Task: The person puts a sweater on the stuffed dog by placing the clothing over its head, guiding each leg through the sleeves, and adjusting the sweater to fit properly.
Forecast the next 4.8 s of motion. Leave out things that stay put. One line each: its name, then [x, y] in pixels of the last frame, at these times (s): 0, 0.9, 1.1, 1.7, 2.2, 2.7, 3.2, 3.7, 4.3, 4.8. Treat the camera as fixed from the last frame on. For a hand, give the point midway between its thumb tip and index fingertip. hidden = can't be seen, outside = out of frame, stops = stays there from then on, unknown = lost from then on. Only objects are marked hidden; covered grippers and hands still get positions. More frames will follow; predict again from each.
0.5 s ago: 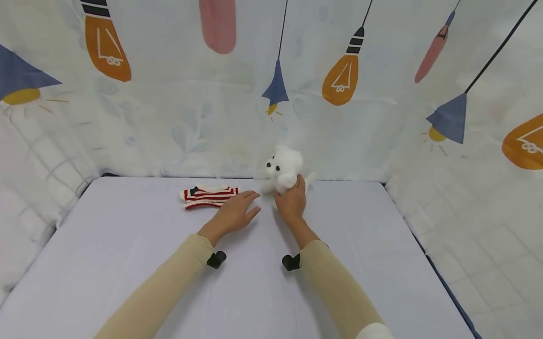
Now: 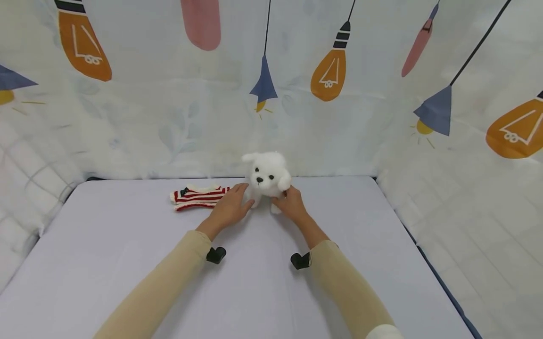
red and white striped sweater: [200, 197] [200, 197] [200, 197] [200, 197] [200, 197] [200, 197] [201, 198] [204, 198] [202, 214] [200, 218]
left hand: [242, 194] [246, 193] [246, 192] [243, 194] [229, 213] [208, 214] [191, 208] [183, 205] [184, 221] [190, 212]
right hand: [267, 193] [266, 196] [266, 194] [268, 198] [260, 214] [231, 214] [212, 211] [206, 208] [196, 215] [207, 219]

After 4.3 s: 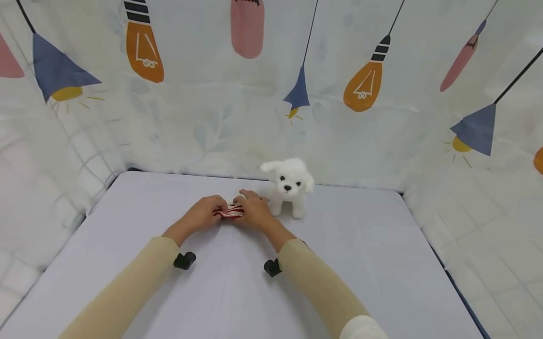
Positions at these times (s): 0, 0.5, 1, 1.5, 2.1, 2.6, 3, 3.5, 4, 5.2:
red and white striped sweater: [229, 211] [227, 215] [232, 220] [234, 221] [240, 220] [244, 220] [245, 219] [253, 211] [266, 205] [283, 196]
left hand: [213, 216] [219, 208] [225, 202] [229, 206] [230, 205] [233, 209] [239, 211] [245, 208] [256, 203] [268, 196]
right hand: [223, 212] [233, 217] [240, 212] [241, 213] [237, 202] [240, 216] [238, 211] [248, 206] [264, 201] [286, 197]

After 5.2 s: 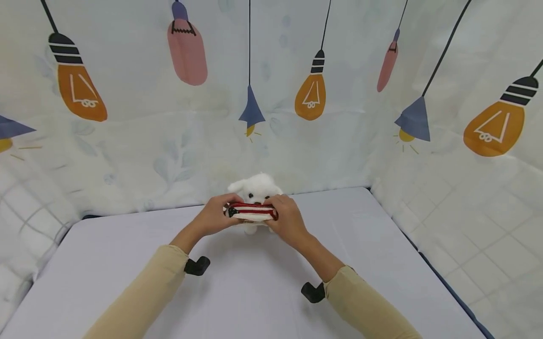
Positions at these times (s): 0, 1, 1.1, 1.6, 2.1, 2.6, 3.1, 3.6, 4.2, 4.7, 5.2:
white stuffed dog: [257, 201] [260, 202] [261, 202] [262, 205] [261, 212] [259, 215] [257, 218] [258, 218] stops
red and white striped sweater: [251, 213] [258, 207] [259, 206] [262, 207] [261, 201] [260, 202] [257, 204] [259, 203] [260, 212] stops
left hand: [236, 215] [240, 195] [241, 196] [241, 197] [239, 200] [240, 204] [238, 211] [241, 211] [243, 221] [238, 222] [237, 226]
right hand: [254, 213] [259, 198] [260, 198] [261, 200] [263, 200] [263, 204] [259, 209] [262, 209] [262, 219] [267, 215] [268, 221]

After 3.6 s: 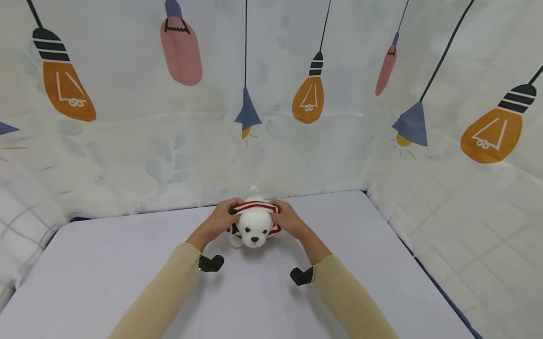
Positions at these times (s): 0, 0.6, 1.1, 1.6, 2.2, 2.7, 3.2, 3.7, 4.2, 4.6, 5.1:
white stuffed dog: [254, 222] [256, 227] [255, 225] [255, 226] [255, 216] [256, 214] [252, 215] [257, 214] stops
red and white striped sweater: [255, 206] [255, 215] [257, 214] [256, 216] [256, 231] [256, 218] [253, 213] [252, 209] [260, 207] stops
left hand: [236, 215] [238, 225] [233, 226] [232, 230] [234, 220] [235, 215] [231, 215] [227, 211] [235, 214] [239, 218] [235, 222]
right hand: [257, 213] [257, 223] [262, 219] [264, 224] [257, 217] [260, 204] [250, 211] [255, 210] [258, 210] [252, 216] [242, 221]

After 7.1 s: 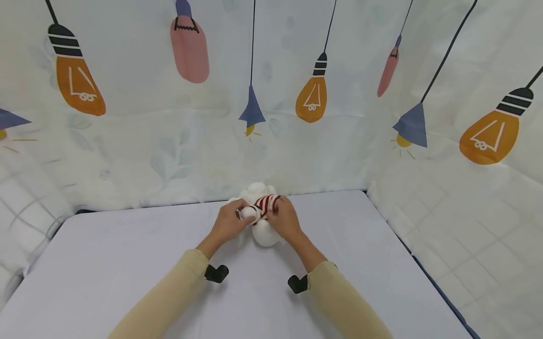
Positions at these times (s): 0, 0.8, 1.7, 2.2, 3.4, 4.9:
white stuffed dog: [260, 214] [255, 215] [243, 219] [246, 221] [247, 225] [253, 223]
red and white striped sweater: [263, 206] [253, 208] [247, 206] [251, 208] [257, 213] [255, 212]
left hand: [242, 218] [226, 211] [234, 214] [244, 219] [244, 221] [247, 213]
right hand: [264, 214] [265, 202] [251, 208] [251, 211] [262, 213] [253, 215]

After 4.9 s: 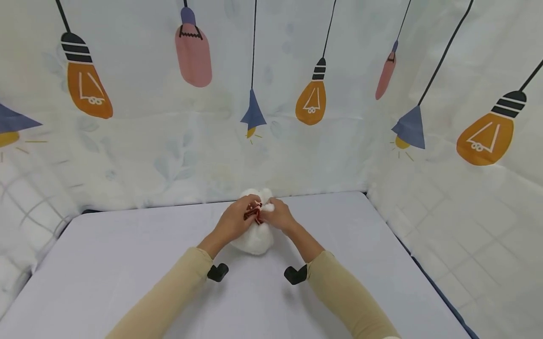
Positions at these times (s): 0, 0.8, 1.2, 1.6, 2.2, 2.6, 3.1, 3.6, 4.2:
left hand: [248, 212] [242, 219] [231, 223] [240, 217] [250, 248] [233, 219] [238, 219] stops

